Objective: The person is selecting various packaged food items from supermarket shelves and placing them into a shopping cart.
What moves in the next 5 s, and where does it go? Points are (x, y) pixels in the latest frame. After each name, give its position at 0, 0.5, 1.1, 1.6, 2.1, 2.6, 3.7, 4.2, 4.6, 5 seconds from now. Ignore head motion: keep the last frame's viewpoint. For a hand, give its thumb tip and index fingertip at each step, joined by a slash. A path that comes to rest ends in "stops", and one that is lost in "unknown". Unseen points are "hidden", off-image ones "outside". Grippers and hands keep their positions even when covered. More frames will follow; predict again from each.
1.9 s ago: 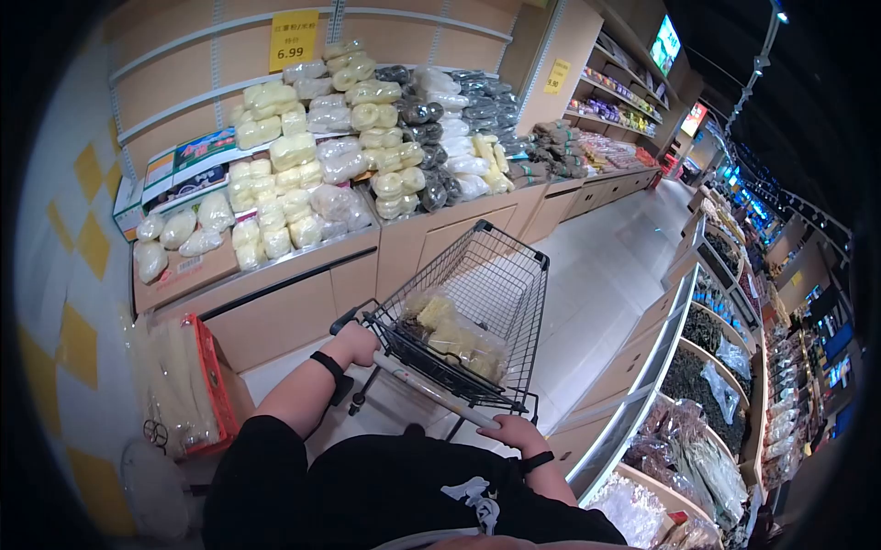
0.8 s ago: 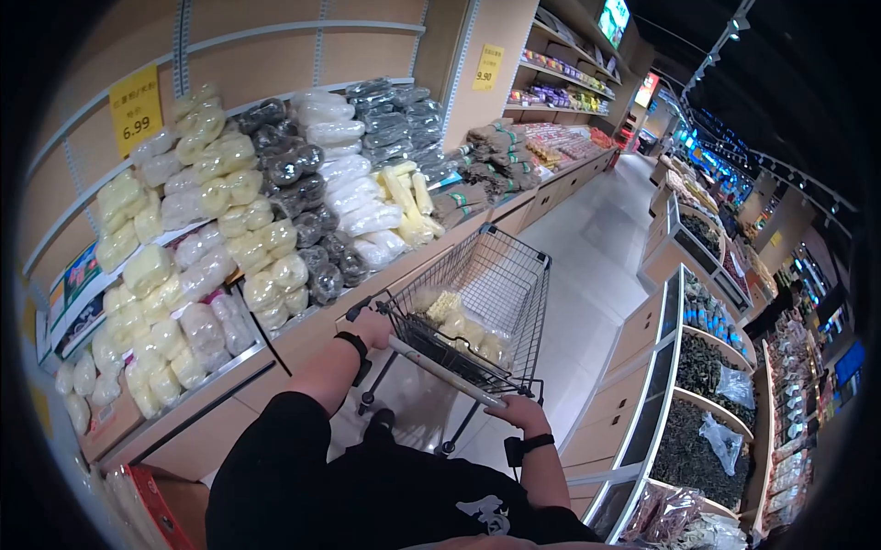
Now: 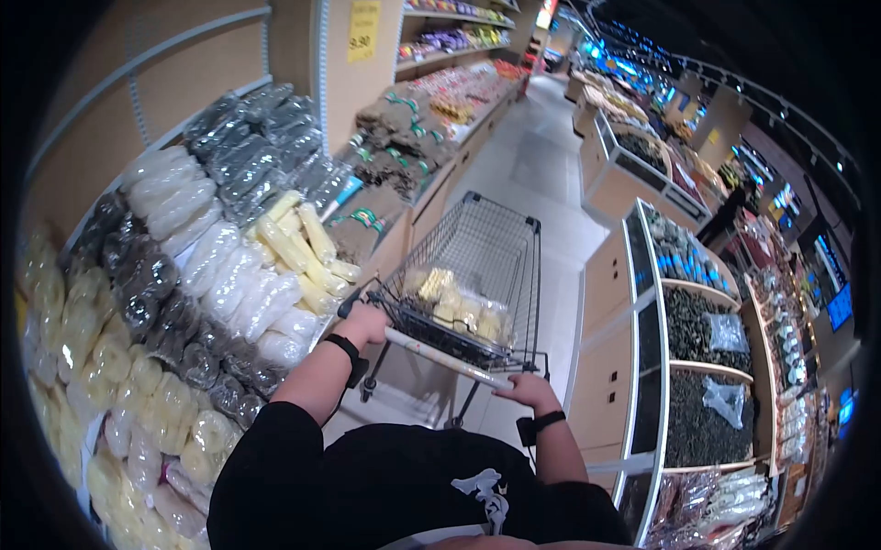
black wire shopping cart: (461, 291) (486, 259) (489, 229) (503, 218) (503, 222) (504, 222) (499, 209) stops
clear pack of brown noodles with green label: (350, 151) (350, 151) (350, 151) (350, 151) (350, 151) (351, 145) (351, 148) (422, 145) (501, 192) (499, 204)
left hand: (377, 335)/(381, 332) (419, 277)/(420, 276) (446, 227)/(446, 228) (455, 213)/(455, 213) (444, 191)/(449, 190) (353, 142)/(346, 139) (355, 141)/(353, 144) (414, 133)/(418, 136) (483, 177)/(492, 183) (493, 184)/(497, 189)
right hand: (495, 393)/(512, 388) (524, 325)/(537, 324) (535, 264)/(548, 269) (539, 251)/(552, 253) (539, 251)/(550, 251) (506, 244)/(508, 238) (493, 211)/(488, 216) (509, 183)/(502, 185) (535, 164)/(521, 161) (531, 180)/(518, 178)

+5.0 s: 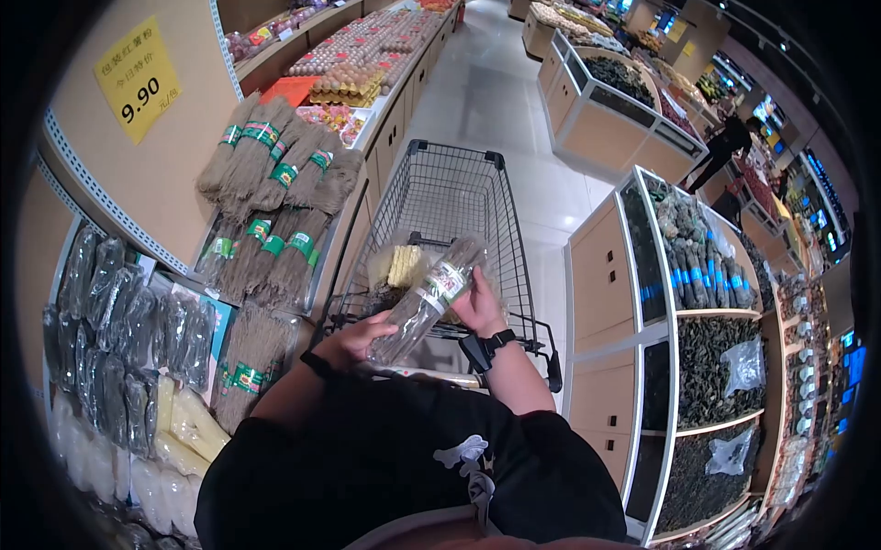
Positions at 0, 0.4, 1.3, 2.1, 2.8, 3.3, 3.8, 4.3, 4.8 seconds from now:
clear pack of brown noodles with green label: (429, 300) (432, 299) (429, 300) (427, 300) (427, 300) (436, 300) (412, 286) stops
left hand: (397, 329)/(412, 315) (401, 337)/(421, 314) (406, 346)/(410, 312) (404, 337)/(409, 309) (404, 336)/(411, 310) (377, 302)/(403, 310) (363, 315)/(395, 314) (371, 327)/(383, 304) (361, 320)/(375, 301)
right hand: (476, 265)/(451, 259) (479, 265)/(455, 260) (453, 283)/(439, 280) (452, 279)/(434, 281) (451, 279)/(434, 280) (474, 271)/(446, 260) (448, 260)/(417, 241) (443, 281)/(426, 270) (436, 282)/(419, 268)

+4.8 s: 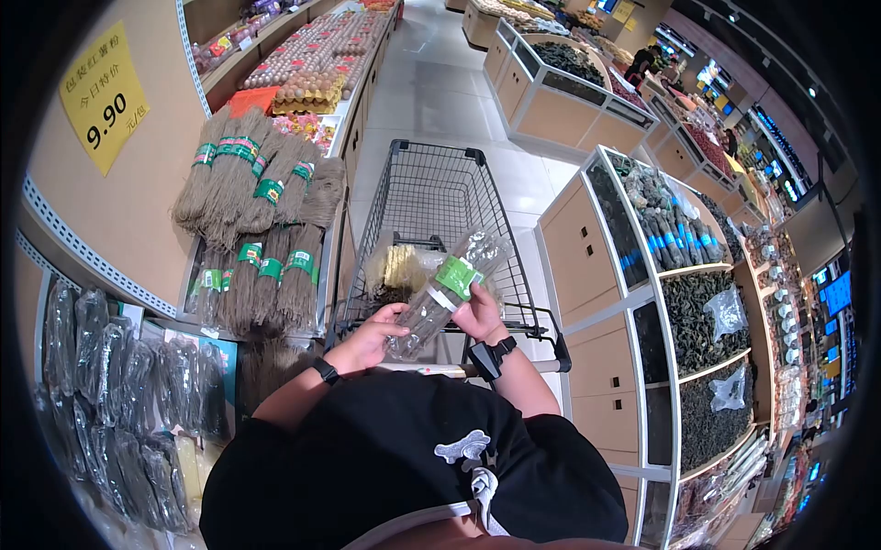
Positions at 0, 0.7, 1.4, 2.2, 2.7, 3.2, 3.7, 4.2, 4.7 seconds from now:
clear pack of brown noodles with green label: (446, 291) (442, 287) (398, 281) stops
left hand: (407, 331)/(413, 309) (401, 320)/(408, 301) (350, 245)/(405, 249) (387, 278)/(397, 267) (402, 297)/(396, 264) (402, 292)/(389, 260) stops
right hand: (473, 280)/(450, 269) (477, 272)/(450, 260) (406, 323)/(403, 276) (419, 329)/(409, 303) (426, 310)/(411, 303) (422, 311)/(410, 306) stops

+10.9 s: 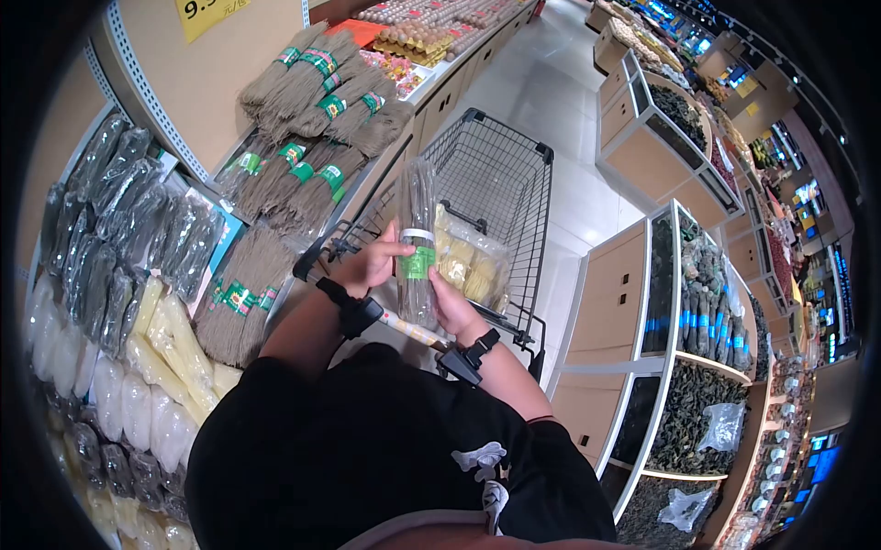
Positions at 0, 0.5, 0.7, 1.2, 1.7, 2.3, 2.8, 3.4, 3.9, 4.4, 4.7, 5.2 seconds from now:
clear pack of brown noodles with green label: (417, 241) (415, 253) (419, 259) (432, 263) (436, 260) (434, 259) (436, 260) (436, 260) (433, 258) (481, 225) (508, 202) (504, 211)
left hand: (411, 250)/(418, 214) (414, 269)/(416, 222) (420, 274)/(417, 225) (440, 281)/(432, 231) (442, 277)/(429, 223) (441, 275)/(429, 222) (443, 275)/(432, 224) (440, 273)/(431, 224) (437, 263)/(437, 226) (480, 218)/(492, 198) (503, 197)/(507, 198) (481, 211)/(485, 223)
right hand: (431, 266)/(408, 268) (431, 283)/(407, 282) (436, 289)/(409, 291) (455, 289)/(425, 293) (454, 286)/(429, 289) (453, 285)/(425, 291) (455, 286)/(427, 292) (454, 285)/(426, 290) (450, 292)/(428, 289) (497, 269)/(476, 254) (523, 215)/(507, 214) (505, 203)/(500, 207)

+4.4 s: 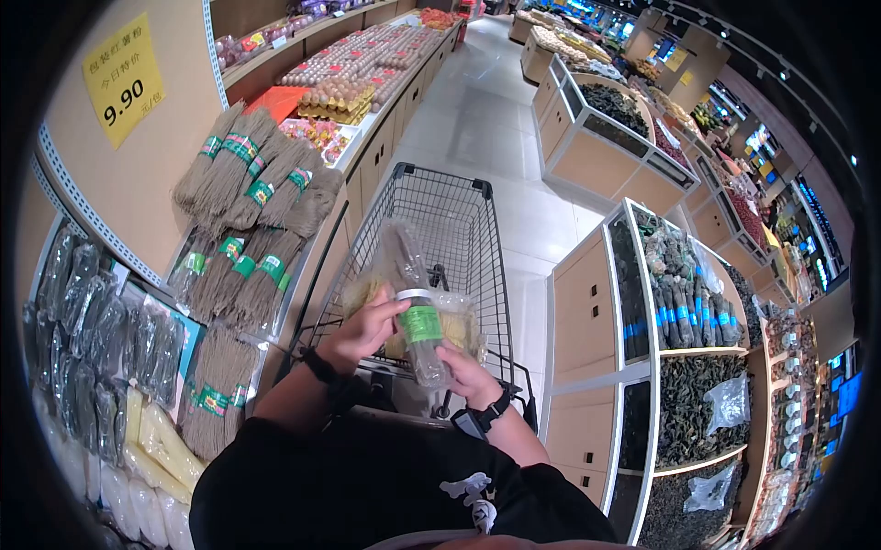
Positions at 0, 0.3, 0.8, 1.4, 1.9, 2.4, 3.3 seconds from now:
black wire shopping cart: (424, 282) (424, 282) (424, 282) (424, 282) (424, 282) (424, 282) (411, 340)
clear pack of brown noodles with green label: (416, 301) (444, 263) (449, 264) (459, 289) stops
left hand: (405, 304)/(415, 278) (435, 263)/(442, 261) (420, 278)/(429, 285) (421, 293)/(424, 296) (420, 301)/(425, 304) (399, 265)/(404, 270) (350, 423)/(333, 412)
right hand: (438, 346)/(418, 331) (459, 277)/(443, 279) (447, 257)/(443, 262) (458, 281)/(458, 284) (457, 282)/(460, 279) (467, 303)/(462, 287) (505, 416)/(512, 422)

